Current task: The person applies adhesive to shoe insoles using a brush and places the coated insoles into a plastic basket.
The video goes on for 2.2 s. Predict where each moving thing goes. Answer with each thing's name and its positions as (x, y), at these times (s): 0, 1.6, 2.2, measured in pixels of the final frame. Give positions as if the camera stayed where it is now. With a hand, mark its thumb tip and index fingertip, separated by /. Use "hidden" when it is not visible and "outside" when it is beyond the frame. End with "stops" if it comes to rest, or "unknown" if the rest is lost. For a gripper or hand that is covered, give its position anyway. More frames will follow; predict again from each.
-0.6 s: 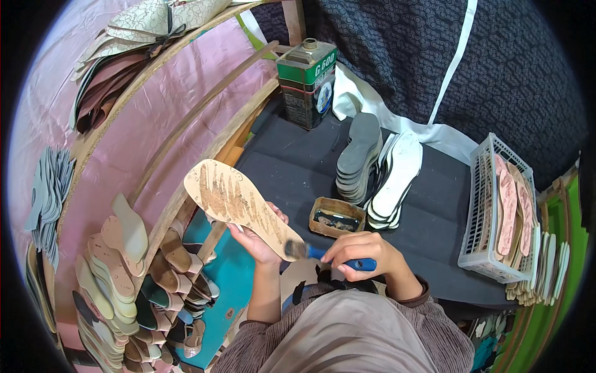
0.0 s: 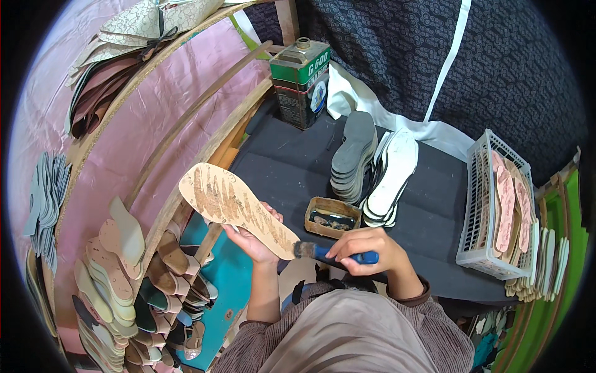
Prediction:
tan shoe insole: (235, 207) (338, 193) (536, 222)
blue-handled brush: (333, 255) hidden (388, 228)
left hand: (219, 224)/(251, 200) (335, 236)/(354, 203) (433, 259)/(436, 262)
right hand: (345, 259)/(344, 257) (366, 260)/(387, 217) (514, 268)/(533, 255)

